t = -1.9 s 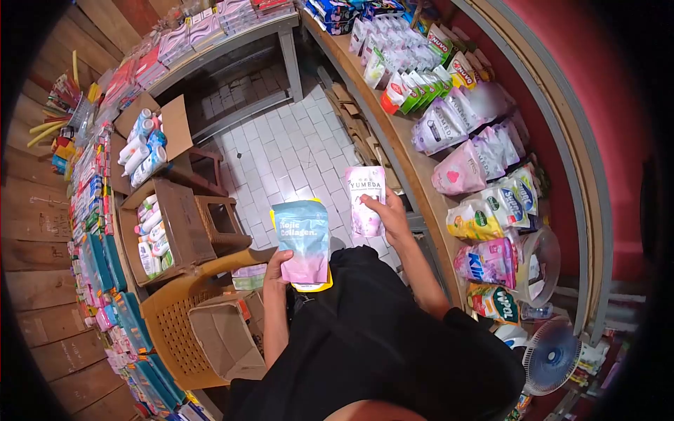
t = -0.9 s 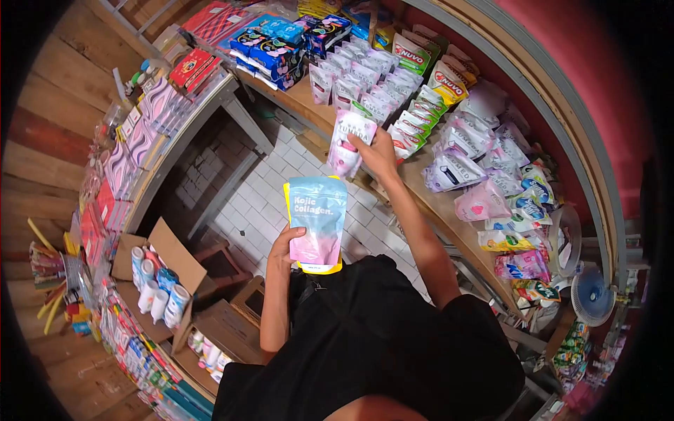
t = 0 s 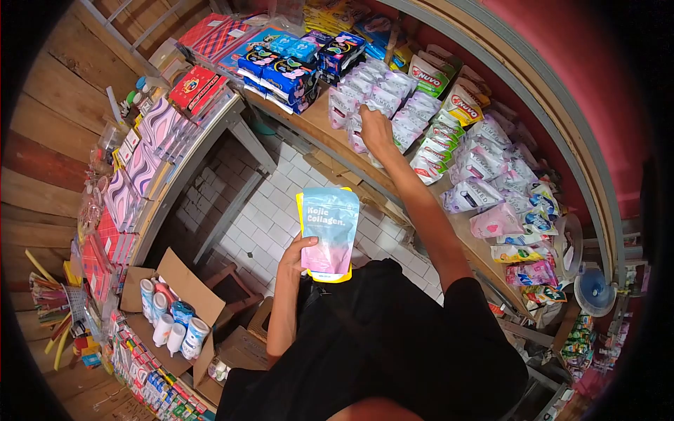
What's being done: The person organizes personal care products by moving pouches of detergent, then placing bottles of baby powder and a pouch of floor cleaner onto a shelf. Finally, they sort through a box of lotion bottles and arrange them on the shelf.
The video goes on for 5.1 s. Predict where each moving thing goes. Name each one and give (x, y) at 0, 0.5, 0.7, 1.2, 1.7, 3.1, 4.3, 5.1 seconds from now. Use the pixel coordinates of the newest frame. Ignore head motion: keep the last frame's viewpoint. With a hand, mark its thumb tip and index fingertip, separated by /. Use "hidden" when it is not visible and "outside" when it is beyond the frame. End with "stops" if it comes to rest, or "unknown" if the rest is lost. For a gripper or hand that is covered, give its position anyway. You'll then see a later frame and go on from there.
blue-pink Kojic Collagen pouch: (329, 230) (344, 231) (355, 230) (389, 234) (437, 245) (495, 251) (461, 227) (452, 210)
yellow My Baby pouch: (321, 237) (331, 234) (334, 229) (362, 227) (409, 229) (488, 228) (493, 236) (493, 236)
left hand: (314, 240)/(323, 223) (332, 240)/(335, 220) (343, 238)/(346, 219) (372, 230)/(372, 213) (422, 230)/(420, 216) (492, 231)/(492, 228) (459, 222)/(457, 216) (449, 203)/(448, 198)
right hand: (369, 123)/(365, 113) (366, 151)/(365, 149) (382, 201)/(374, 199) (399, 235)/(396, 219) (447, 248)/(444, 233) (505, 255)/(506, 245) (477, 230)/(477, 224) (469, 215)/(470, 210)

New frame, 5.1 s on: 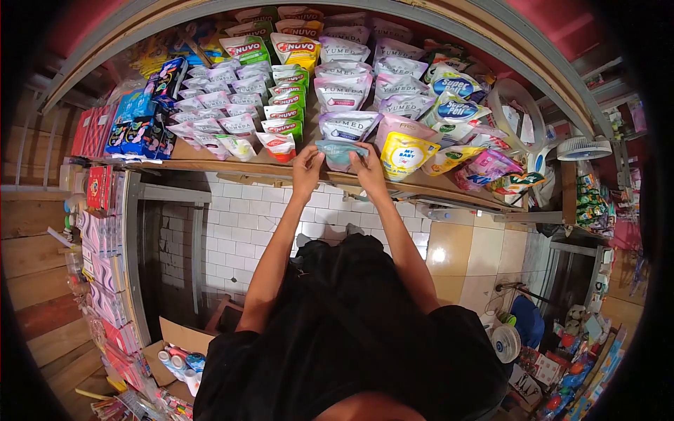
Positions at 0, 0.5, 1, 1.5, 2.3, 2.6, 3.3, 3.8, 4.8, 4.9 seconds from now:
left hand: (323, 154)/(321, 149) (290, 200)/(296, 196) (269, 283)/(279, 285) (314, 308)/(323, 304) (394, 311)/(393, 302) (387, 313)/(384, 305) (337, 310)/(335, 302) (333, 335)/(331, 327) (339, 355)/(337, 351) (339, 354)/(337, 351)
right hand: (350, 153)/(353, 146) (352, 185)/(368, 166) (332, 225)/(334, 225) (311, 217)/(313, 216) (310, 242)/(312, 236) (292, 256)/(296, 249) outside outside outside outside

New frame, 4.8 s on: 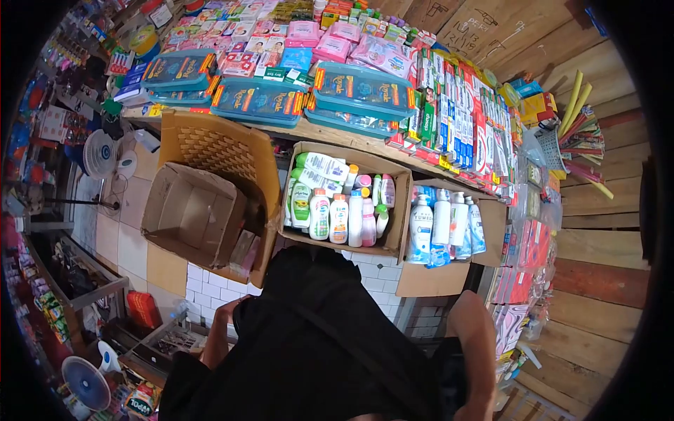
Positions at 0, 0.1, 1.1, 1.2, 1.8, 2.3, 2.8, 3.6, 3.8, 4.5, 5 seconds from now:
white My Baby powder bottle with blue cap: (355, 219) (355, 219) (355, 219) (355, 213) (363, 214) (326, 213) (305, 215) (305, 218) (305, 218) (306, 216) (307, 204)
left hand: (253, 310)/(257, 298) (253, 312)/(257, 299) (253, 306)/(258, 289) (251, 296)/(256, 286) (293, 232)/(298, 231) (329, 220)/(329, 204) (308, 219)/(310, 203) (307, 225)/(309, 209) (306, 224)/(309, 208) (308, 220)/(310, 206) (312, 209)/(304, 196)
right hand: outside outside (348, 226)/(366, 215) (348, 228)/(367, 217) (358, 224)/(373, 211) (333, 226)/(337, 211) (336, 222)/(351, 210) (332, 225)/(350, 216) (332, 226)/(351, 216) (334, 222)/(350, 214) (365, 210)/(372, 200)

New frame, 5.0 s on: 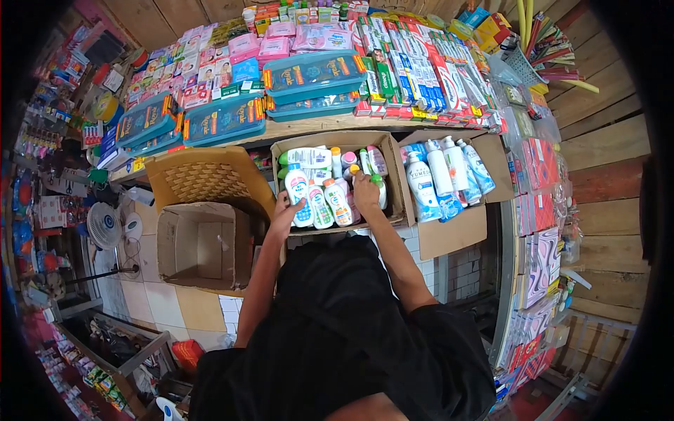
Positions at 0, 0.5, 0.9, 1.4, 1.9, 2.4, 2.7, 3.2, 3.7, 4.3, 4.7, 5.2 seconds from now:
pink Cussons baby powder bottle: (362, 189) (356, 183) (320, 188) (305, 203) (305, 209) (341, 213) (370, 247) (386, 362) outside outside outside hidden
pink Cussons baby powder bottle: hidden hidden hidden hidden (354, 186) (382, 209) (399, 253) (395, 362) outside outside hidden hidden
left hand: (305, 200)/(295, 191) (305, 204)/(284, 188) (317, 190)/(317, 180) (305, 203)/(303, 192) (305, 209)/(303, 199) (337, 212)/(335, 199) (366, 250)/(369, 229) (375, 362)/(389, 340) outside/(365, 419) outside outside unknown
right hand: (359, 185)/(362, 174) (354, 183)/(369, 164) (327, 177)/(330, 155) (344, 195)/(345, 177) (350, 191)/(360, 168) (400, 205)/(397, 189) (424, 250)/(405, 234) (410, 370)/(406, 356) outside outside unknown

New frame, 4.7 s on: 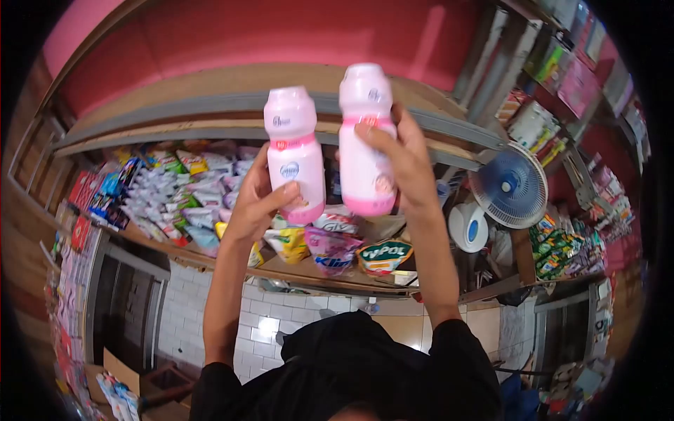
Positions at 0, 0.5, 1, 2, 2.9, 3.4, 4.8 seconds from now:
pink Cussons baby powder bottle: (295, 156) (451, 55) (450, 77) (461, 91) (464, 93) (463, 80) hidden
pink Cussons baby powder bottle: (368, 140) (476, 60) (457, 82) (458, 73) (458, 73) hidden hidden
left hand: (297, 184)/(290, 142) (456, 80)/(435, 44) (449, 94)/(435, 67) (458, 112)/(452, 87) (461, 118)/(447, 79) (363, 181)/(357, 183) (279, 411)/(284, 409)
right hand: (359, 127)/(366, 102) (462, 41)/(469, 37) (459, 74)/(457, 60) (467, 48)/(459, 55) (487, 42)/(481, 49) (442, 180)/(421, 177) (202, 367)/(206, 361)

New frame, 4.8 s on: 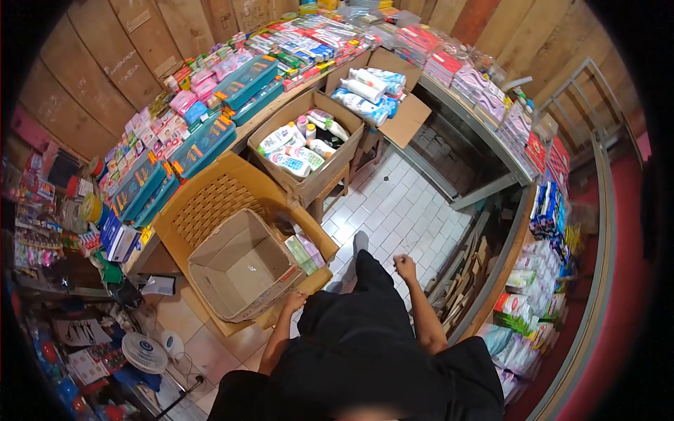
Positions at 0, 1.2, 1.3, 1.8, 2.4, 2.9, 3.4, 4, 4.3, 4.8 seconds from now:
white My Baby powder bottle with blue cap: (289, 163) (289, 163) (284, 163) (287, 151) (288, 176) (305, 171) (349, 173) (426, 223) (449, 269) (463, 375)
white My Baby powder bottle with green label and peach cap: (305, 157) (305, 157) (305, 157) (305, 157) (303, 158) (317, 137) (377, 160) (458, 234) (471, 288) (471, 402)
left hand: (308, 293)/(306, 297) (311, 176)/(314, 182) (304, 174)/(308, 178) (292, 145)/(290, 148) (290, 167)/(290, 167) (314, 165)/(303, 164) (355, 173)/(350, 167) (431, 229)/(431, 220) (452, 276)/(453, 266) (460, 387)/(467, 376)
right hand: (393, 256)/(395, 260) (294, 171)/(297, 154) (297, 172)/(299, 159) (310, 149)/(299, 147) (304, 164)/(308, 154) (316, 137)/(314, 138) (377, 161)/(374, 158) (457, 235)/(455, 231) (469, 290)/(470, 284) (469, 404)/(474, 398)

